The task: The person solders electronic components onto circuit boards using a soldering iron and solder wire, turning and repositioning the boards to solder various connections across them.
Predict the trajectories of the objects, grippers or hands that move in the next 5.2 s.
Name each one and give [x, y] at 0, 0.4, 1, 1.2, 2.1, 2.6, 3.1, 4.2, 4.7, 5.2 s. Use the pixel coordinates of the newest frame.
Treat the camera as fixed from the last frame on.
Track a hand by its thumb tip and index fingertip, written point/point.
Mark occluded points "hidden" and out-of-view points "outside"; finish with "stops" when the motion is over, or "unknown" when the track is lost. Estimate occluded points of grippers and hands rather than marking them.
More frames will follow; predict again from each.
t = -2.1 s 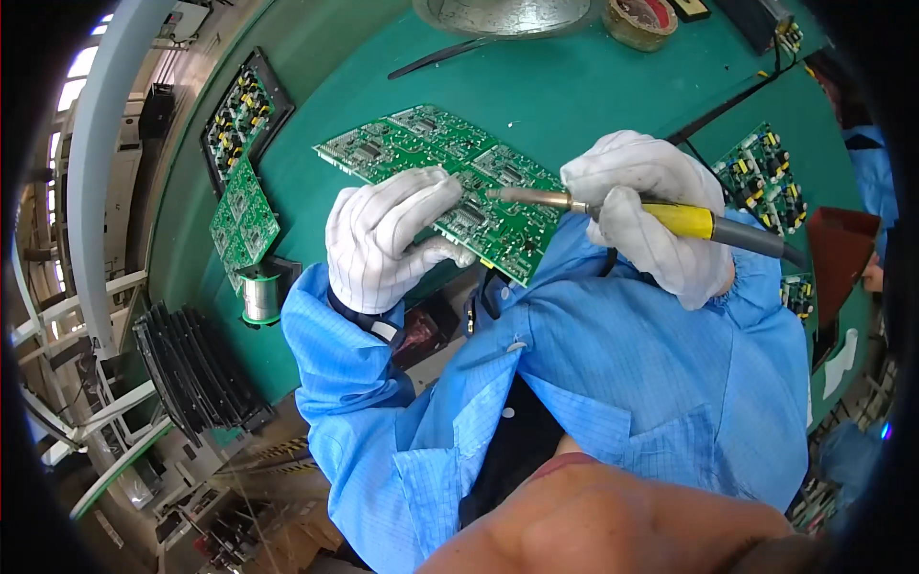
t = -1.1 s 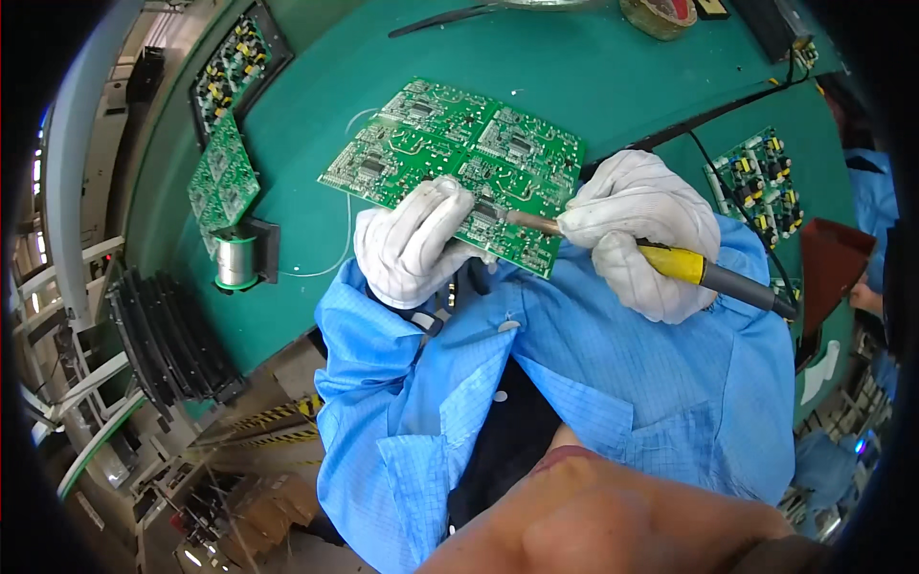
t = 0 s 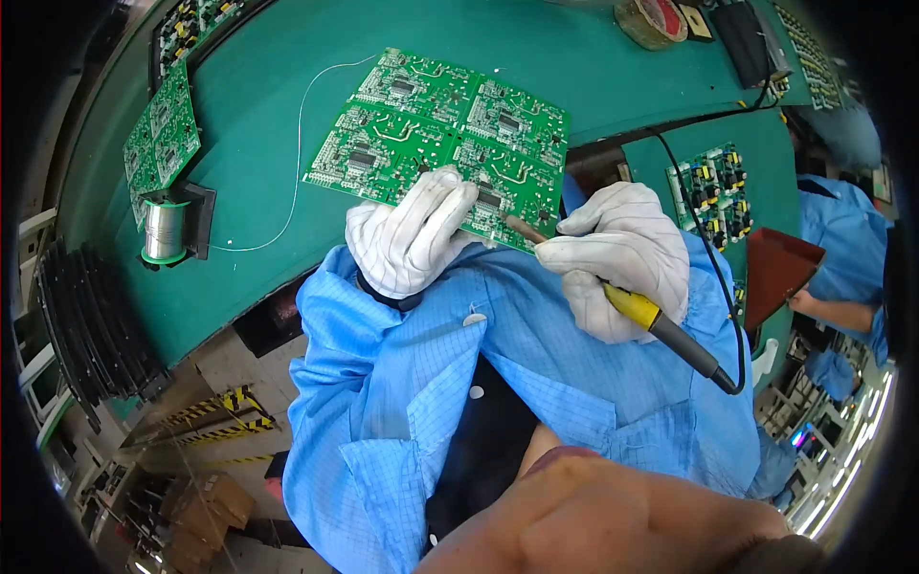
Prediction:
green four-section circuit board panel: [448, 136] [448, 137] [443, 144] [449, 142] [451, 139] [456, 86] [502, 15] [466, 114] [470, 107] [451, 68]
yellow-handled soldering iron: [632, 306] [630, 306] [626, 307] [626, 316] [678, 283] [673, 190] [702, 96] [627, 219] [631, 216] [662, 112]
left hand: [464, 230]/[471, 184] [471, 226]/[475, 185] [484, 225]/[478, 185] [485, 226]/[479, 184] [490, 219]/[485, 177] [532, 157]/[527, 79] [578, 90]/[576, 18] [509, 213]/[495, 163] [507, 175]/[507, 145] [486, 73]/[537, 78]

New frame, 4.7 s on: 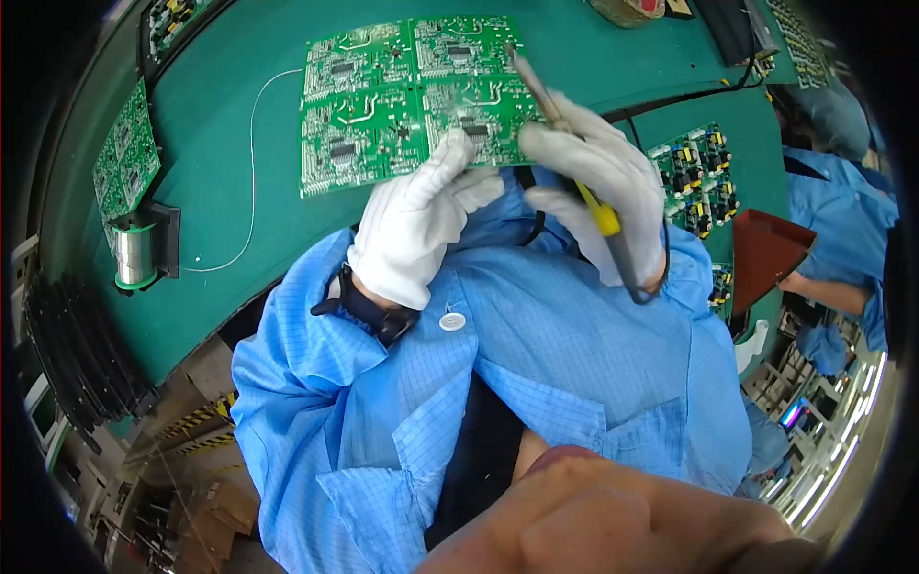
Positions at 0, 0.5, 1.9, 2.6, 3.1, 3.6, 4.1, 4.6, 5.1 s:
green four-section circuit board panel: [416, 98] [383, 62] [418, 98] [420, 97] [419, 97] [419, 90] [417, 61] [415, 47] [415, 47]
yellow-handled soldering iron: [597, 210] [631, 92] [620, 220] [624, 210] [644, 208] [577, 166] [566, 133] [694, 70] [640, 124]
thin solder wire strand: [253, 165] [253, 165] [253, 165] [253, 165] [253, 165] [253, 165] [253, 165] [253, 165] [277, 82]
left hand: [462, 167]/[464, 134] [414, 64]/[482, 61] [469, 191]/[470, 136] [464, 183]/[466, 139] [460, 168]/[468, 146] [471, 175]/[468, 123] [466, 120]/[512, 136] [276, 104]/[267, 96] [276, 90]/[263, 82]
right hand: [543, 174]/[534, 132] [564, 75]/[557, 12] [563, 184]/[550, 167] [561, 195]/[546, 171] [585, 178]/[562, 158] [524, 171]/[524, 109] [523, 120]/[517, 79] [671, 26]/[666, 14] [601, 87]/[570, 63]

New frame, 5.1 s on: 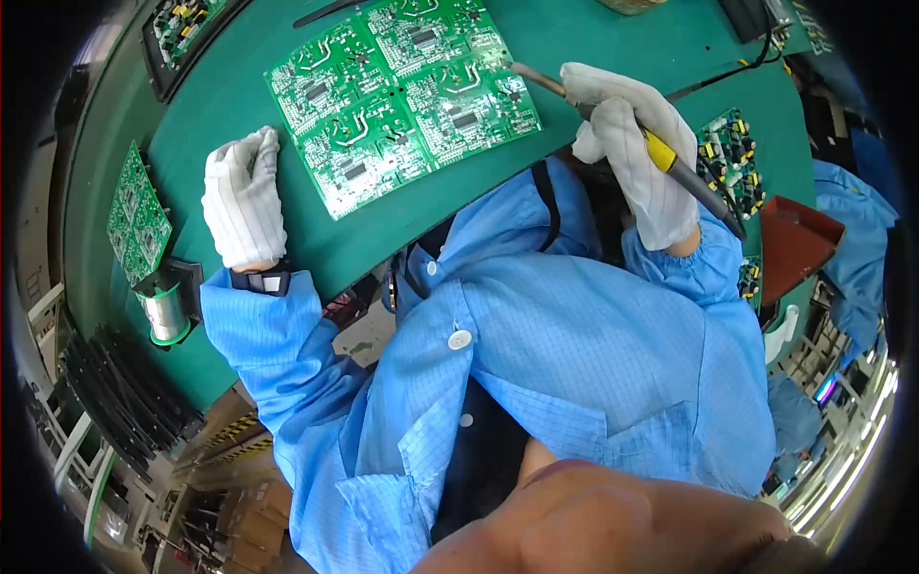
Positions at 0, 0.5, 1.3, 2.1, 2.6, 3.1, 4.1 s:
yellow-handled soldering iron: [655, 149] [659, 158] [658, 164] [620, 182] [617, 189] [632, 186] [693, 174]
thin solder wire strand: [269, 131] [253, 131] [440, 176] [298, 172] [296, 174] hidden hidden
black tray holding a circuit board: [184, 26] [184, 26] [184, 26] [184, 26] [184, 26] [184, 26] outside
left hand: [270, 138]/[256, 129] [231, 168]/[229, 155] [402, 161]/[405, 138] [455, 145]/[438, 140] [457, 147]/[444, 140] [409, 117]/[383, 119] [208, 24]/[198, 26]
right hand: [608, 110]/[572, 79] [609, 112]/[580, 81] [606, 121]/[574, 95] [558, 153]/[547, 139] [551, 157]/[544, 142] [568, 152]/[551, 135] [652, 121]/[626, 101]

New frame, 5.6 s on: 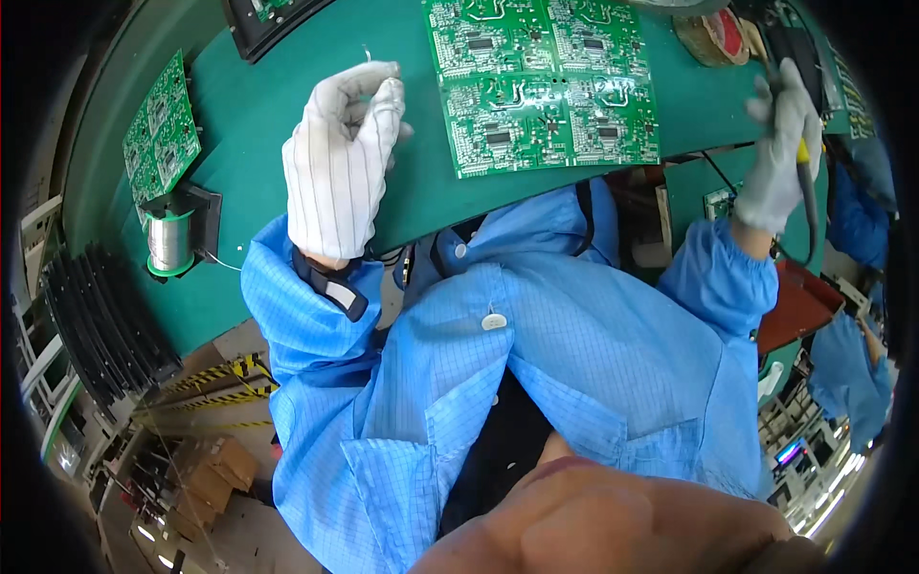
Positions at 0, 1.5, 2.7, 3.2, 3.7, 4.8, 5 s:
yellow-handled soldering iron: [801, 148] [555, 203] [755, 98] [764, 162] [712, 174] [638, 130] [610, 123]
thin solder wire strand: [368, 57] [327, 160] hidden hidden hidden [328, 229] [329, 228]
black tray holding a circuit board: [273, 14] [273, 14] [290, 16] [294, 1] outside [290, 28] [290, 28]
left hand: [397, 88]/[378, 71] [436, 118]/[435, 108] [309, 9]/[283, 11] [305, 4]/[273, 6] [279, 0]/outside [451, 203]/[442, 200] [459, 191]/[447, 192]
right hand: [781, 95]/[770, 65] [501, 170]/[480, 147] [730, 51]/[724, 25] [748, 115]/[746, 79] [690, 128]/[677, 85] [570, 152]/[540, 132] [542, 150]/[515, 133]

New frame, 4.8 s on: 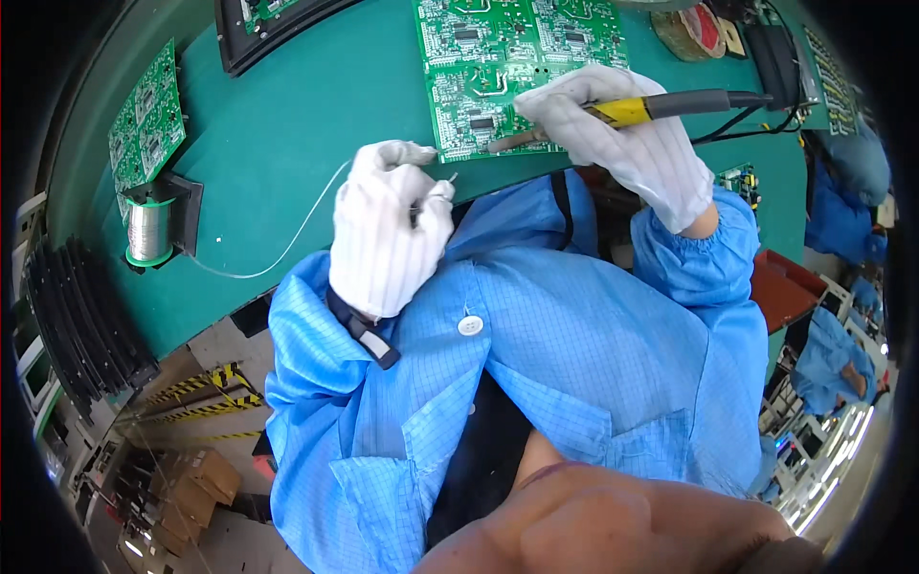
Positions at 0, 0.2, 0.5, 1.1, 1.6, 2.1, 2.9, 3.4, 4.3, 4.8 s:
yellow-handled soldering iron: [620, 112] [594, 106] [586, 104] [581, 96] [620, 103] [606, 107] [601, 110] [777, 132] [636, 107] [587, 90]
thin solder wire strand: [310, 215] [311, 216] [312, 208] [310, 204] [311, 203] [334, 198] [329, 199] [286, 228] [324, 194] [326, 191]
left hand: [435, 189]/[427, 186] [443, 179]/[430, 180] [446, 170]/[431, 174] [446, 169]/[431, 173] [449, 176]/[433, 181] [488, 177]/[456, 197] [480, 175]/[454, 188] [452, 171]/[446, 154] [453, 167]/[440, 173] [458, 165]/[446, 167]
right hand: [554, 136]/[526, 115] [527, 134]/[501, 116] [504, 128]/[500, 110] [501, 121]/[501, 103] [536, 130]/[523, 102] [524, 126]/[527, 104] [515, 130]/[524, 105] [727, 93]/[710, 78] [569, 116]/[553, 110] [522, 112]/[511, 106]

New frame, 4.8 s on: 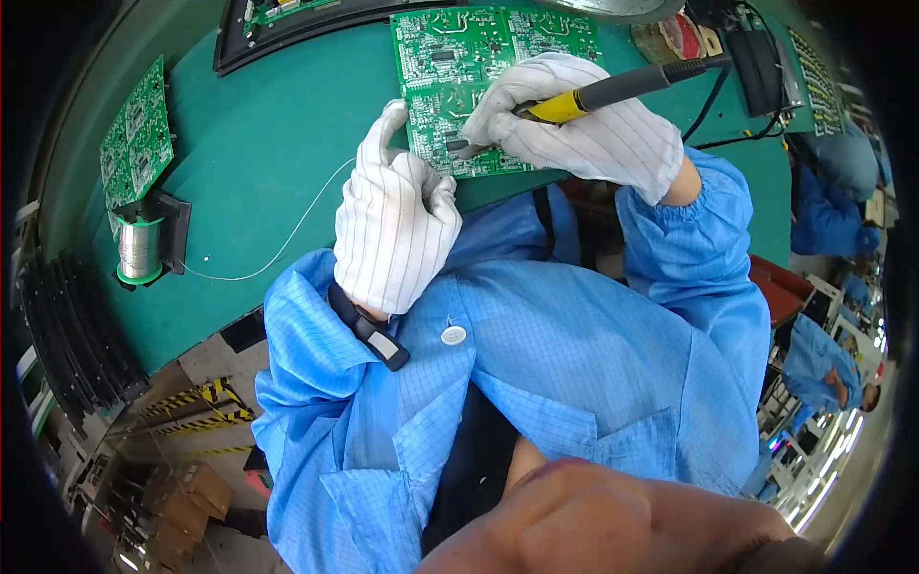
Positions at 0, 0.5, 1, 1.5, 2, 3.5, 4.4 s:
yellow-handled soldering iron: [559, 108] [551, 89] [548, 95] [558, 91] [555, 92] [556, 97] [682, 113]
thin solder wire strand: [307, 212] [308, 212] [308, 209] [310, 207] [309, 205] [307, 199] [266, 254]
left hand: [435, 184]/[423, 187] [436, 181]/[422, 187] [436, 182]/[424, 189] [440, 182]/[424, 195] [442, 177]/[423, 190] [439, 174]/[426, 181] [418, 177]/[403, 178]
right hand: [494, 132]/[484, 127] [486, 124]/[478, 121] [490, 127]/[479, 121] [501, 116]/[490, 113] [489, 123]/[484, 113] [488, 126]/[483, 119] [613, 117]/[598, 112]

